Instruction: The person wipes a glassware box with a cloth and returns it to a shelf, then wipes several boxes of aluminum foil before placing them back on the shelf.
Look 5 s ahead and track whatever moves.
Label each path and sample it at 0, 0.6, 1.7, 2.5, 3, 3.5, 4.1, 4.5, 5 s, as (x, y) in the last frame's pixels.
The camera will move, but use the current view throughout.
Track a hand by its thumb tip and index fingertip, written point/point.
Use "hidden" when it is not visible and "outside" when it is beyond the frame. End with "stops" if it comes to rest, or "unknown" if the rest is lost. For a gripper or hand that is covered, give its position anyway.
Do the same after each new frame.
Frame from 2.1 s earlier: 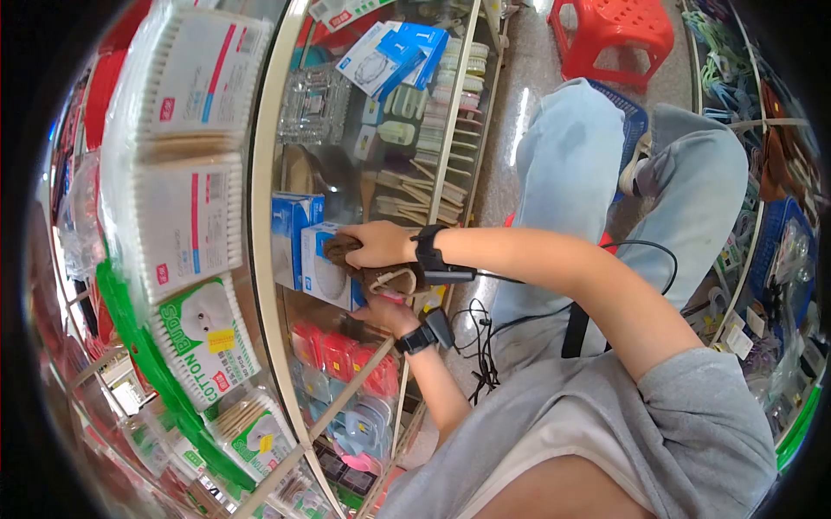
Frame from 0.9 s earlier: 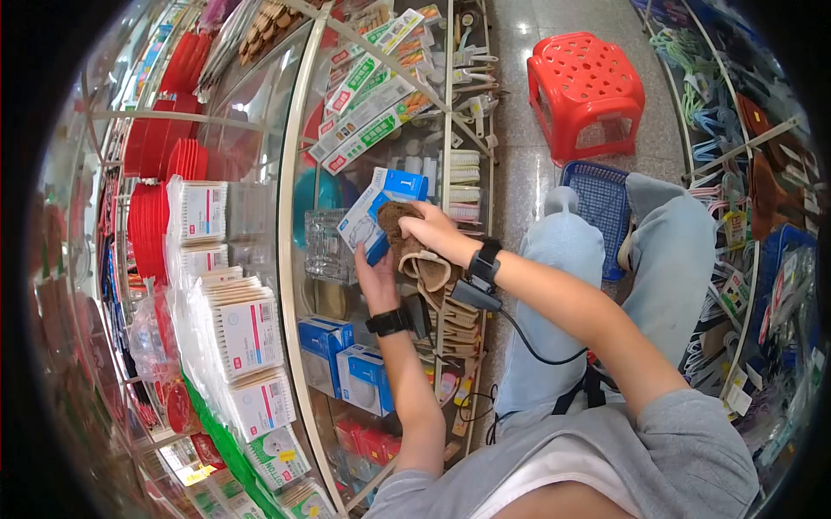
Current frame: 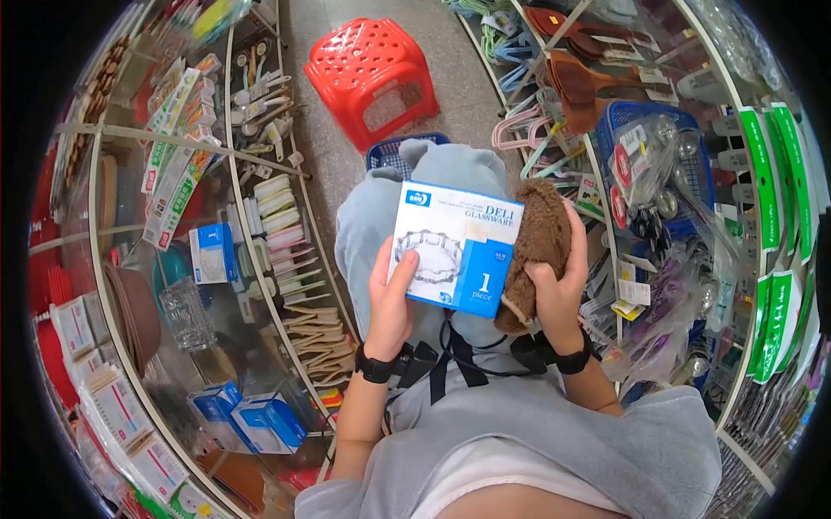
brown cleaning cloth: (536, 249) (506, 257) (472, 305) (495, 298) (497, 316) (526, 260) (524, 293) (482, 328) (482, 311)
blue and white glassware box: (454, 249) (418, 266) (380, 290) (445, 322) (442, 329) (430, 337) (424, 315) (362, 298) (297, 390)
left hand: (414, 257)/(410, 229) (394, 316)/(353, 263) (404, 347)/(324, 306) (436, 372)/(405, 344) (426, 382)/(401, 355) (430, 420)/(359, 369) (363, 349)/(385, 310) (342, 369)/(311, 312) (309, 449)/(237, 351)
right hand: (536, 262)/(558, 200) (496, 254)/(517, 193) (477, 323)/(464, 271) (511, 330)/(488, 260) (515, 340)/(480, 282) (530, 293)/(523, 220) (525, 320)/(521, 257) (485, 327)/(480, 255) (471, 307)/(499, 230)

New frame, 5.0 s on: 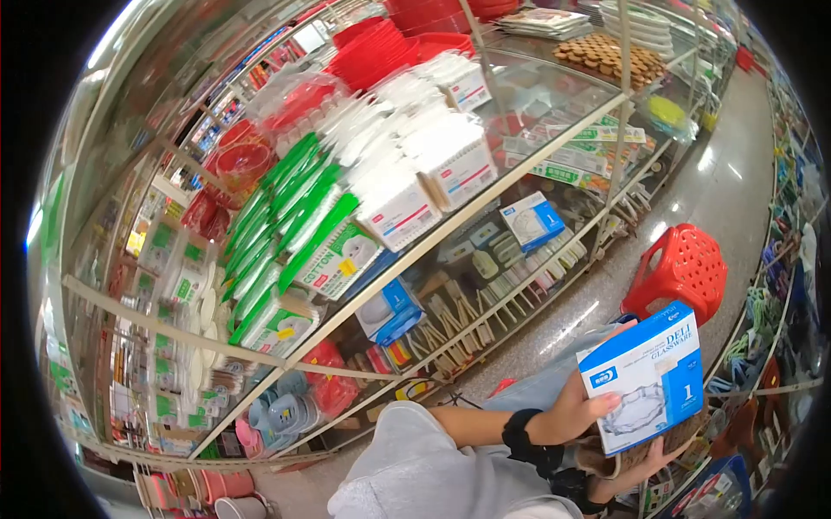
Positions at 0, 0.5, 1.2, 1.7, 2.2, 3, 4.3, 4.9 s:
brown cleaning cloth: (649, 450) (614, 443) (569, 382) (554, 334) (521, 362) (477, 395) (418, 399) (406, 363)
blue and white glassware box: (643, 380) (580, 386) (451, 328) (403, 368) (391, 374) (390, 325) (389, 332) (396, 296)
left hand: (618, 402)/(627, 328) (582, 423)/(593, 341) (486, 336)/(488, 321) (467, 347)/(479, 325) (442, 338)/(455, 320) (437, 335)/(467, 332) (364, 360)/(387, 345) (387, 340)/(376, 333)
right hand: (661, 441)/(690, 430) (640, 416)/(673, 390) (573, 386)/(589, 337) (553, 349)/(560, 298) (497, 364)/(504, 336) (458, 355)/(464, 320) (418, 325)/(416, 312) (398, 298)/(405, 284)

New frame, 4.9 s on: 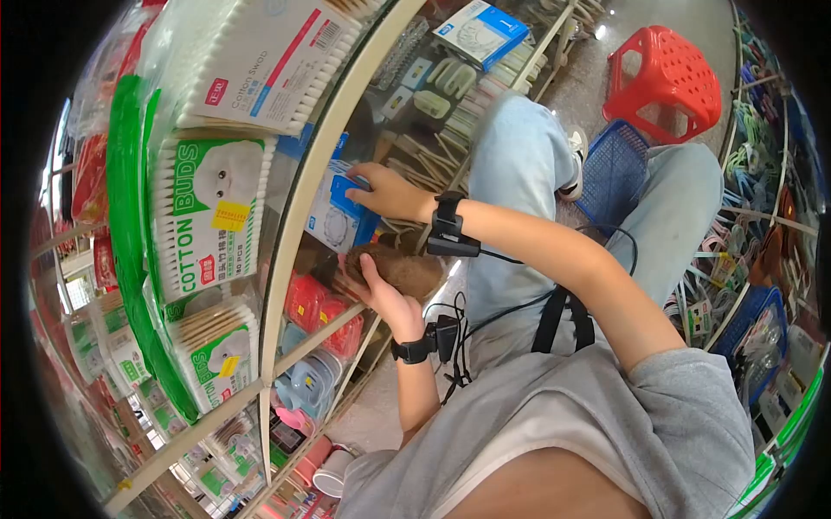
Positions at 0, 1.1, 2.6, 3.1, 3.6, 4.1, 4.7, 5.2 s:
brown cleaning cloth: (400, 272) (383, 252) (431, 249) (398, 265) (381, 252) (372, 250) (402, 257) (390, 244)
blue and white glassware box: (340, 208) (334, 206) (338, 208) (338, 208) (338, 208) (338, 208) (338, 208) (336, 191)
blue and white glassware box: (480, 34) (480, 34) (452, 53) (329, 181) (371, 134) (370, 164) (383, 144) (386, 148)
left hand: (361, 258)/(344, 253) (351, 246)/(334, 245) (390, 239)/(390, 221) (352, 271)/(357, 252) (375, 227)/(330, 217) (358, 222)/(314, 229) (356, 231)/(361, 223) (334, 221)/(347, 206)
right hand: (348, 196)/(348, 172) (364, 204)/(352, 183) (461, 73)/(475, 38) (333, 232)/(321, 168) (378, 177)/(387, 112) (386, 193)/(396, 152) (403, 144)/(394, 157) (411, 149)/(397, 144)

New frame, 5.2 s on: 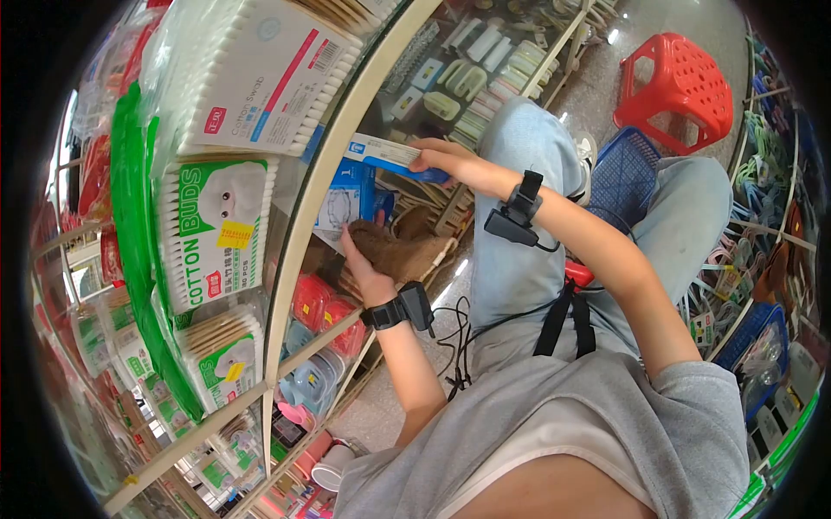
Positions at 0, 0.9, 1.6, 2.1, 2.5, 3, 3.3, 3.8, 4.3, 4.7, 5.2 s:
brown cleaning cloth: (396, 249) (457, 201) (663, 172) (757, 293) (698, 294) (678, 204) (709, 272) (698, 195) (724, 210) (680, 224) (645, 232)
blue and white glassware box: (343, 199) (437, 137) stops
blue and white glassware box: (393, 158) (572, 122) (729, 214) (744, 273) (743, 272) (720, 236) (716, 224) (719, 237) (717, 250) (716, 235) (710, 228)
left hand: (341, 226)/(354, 210) (415, 157)/(433, 155) (617, 109)/(631, 101) (751, 305)/(766, 264) (707, 305)/(701, 263) (689, 184)/(676, 163) (698, 291)/(724, 254) (696, 187)/(712, 154) (726, 204)/(738, 183) (673, 214)/(692, 185) (652, 220)/(641, 177)
right hand: (419, 158)/(406, 151) (660, 166)/(575, 119) (736, 303)/(710, 213) (741, 358)/(716, 267) (704, 341)/(758, 282) (679, 275)/(744, 252) (688, 267)/(731, 251) (669, 265)/(734, 259) (673, 267)/(738, 260) (673, 270)/(731, 249) (673, 271)/(736, 244)

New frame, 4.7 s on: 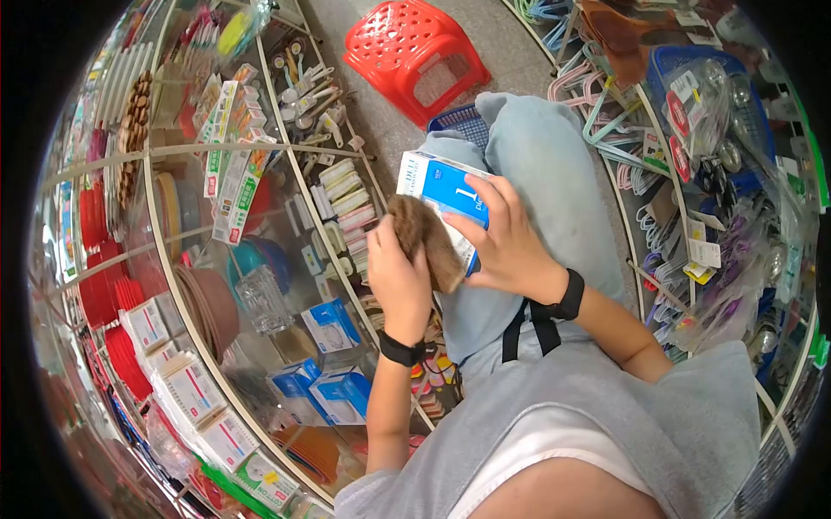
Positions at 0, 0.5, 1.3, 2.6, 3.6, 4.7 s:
brown cleaning cloth: (426, 240) (414, 284) (384, 394) (386, 405) stops
blue and white glassware box: (448, 205) (440, 207) (329, 345) (332, 397) (328, 408) (334, 417)
left hand: (415, 243)/(390, 215) (402, 277)/(370, 263) (378, 394)/(356, 372) (375, 417)/(371, 419) (366, 413)/(361, 428) (365, 414)/(360, 428)
right hand: (472, 263)/(446, 215) (472, 264)/(467, 179) (371, 366)/(320, 315) (349, 397)/(321, 392) (342, 402)/(320, 398) (349, 406)/(320, 399)

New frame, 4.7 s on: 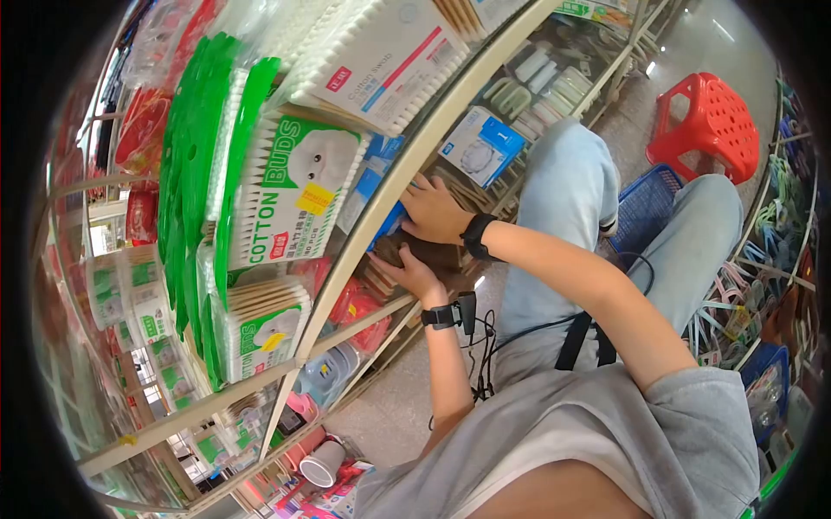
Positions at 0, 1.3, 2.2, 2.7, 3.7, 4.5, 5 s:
brown cleaning cloth: (426, 257) (425, 264) (413, 257) (412, 257) (414, 260) (433, 245) (520, 180)
blue and white glassware box: (482, 147) (385, 237) (365, 218) (372, 221) (375, 218) (375, 211) (375, 211)
blue and white glassware box: (377, 214) hidden hidden hidden hidden (408, 194) (408, 194)
left hand: (402, 247)/(370, 250) (403, 260)/(369, 261) (393, 252)/(359, 255) (390, 250)/(357, 251) (393, 255)/(362, 256) (418, 244)/(402, 241) (514, 180)/(479, 151)
right hand: (407, 224)/(393, 183) (375, 229)/(369, 161) (390, 207)/(385, 192) (387, 211)/(380, 189) (392, 218)/(387, 195) (440, 257)/(433, 205) (521, 193)/(520, 146)

